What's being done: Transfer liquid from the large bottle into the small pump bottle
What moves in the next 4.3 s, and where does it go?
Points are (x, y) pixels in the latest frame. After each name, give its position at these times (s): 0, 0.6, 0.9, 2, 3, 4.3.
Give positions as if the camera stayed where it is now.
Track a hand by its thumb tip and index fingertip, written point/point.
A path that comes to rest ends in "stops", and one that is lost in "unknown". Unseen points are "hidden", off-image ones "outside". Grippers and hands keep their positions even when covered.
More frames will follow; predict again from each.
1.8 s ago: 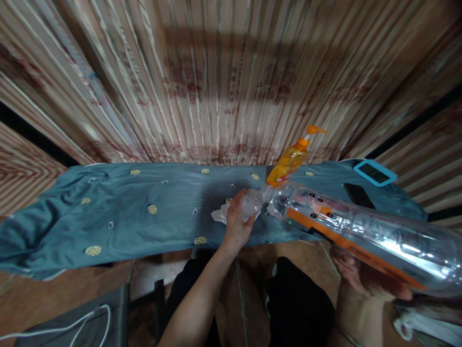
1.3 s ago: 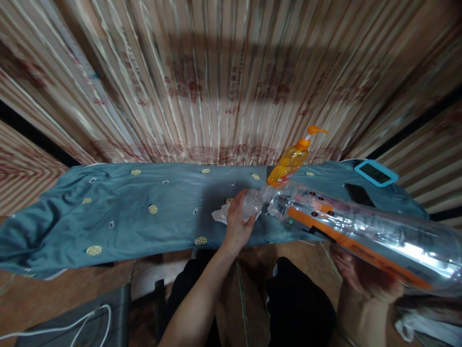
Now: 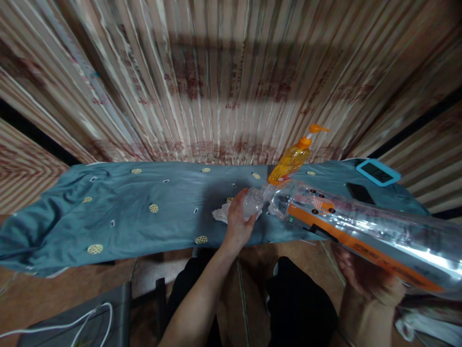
right hand: (386, 270)/(367, 234) (389, 272)/(371, 228) (389, 273)/(371, 230) (376, 266)/(358, 242) (368, 258)/(356, 237) (366, 258)/(355, 238)

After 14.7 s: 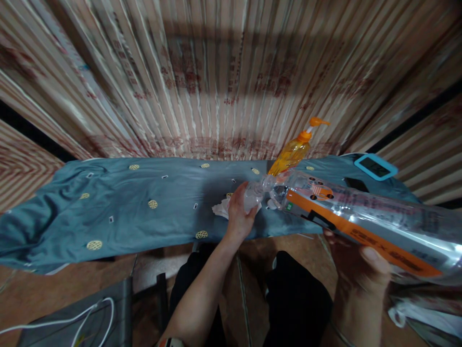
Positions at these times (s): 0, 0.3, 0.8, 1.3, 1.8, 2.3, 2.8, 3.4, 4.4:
right hand: (363, 246)/(350, 226) (363, 246)/(348, 230) (362, 245)/(349, 226) (362, 244)/(348, 228) (363, 245)/(350, 226) (374, 253)/(361, 221) (374, 250)/(359, 227) (374, 250)/(362, 223) (372, 248)/(357, 226)

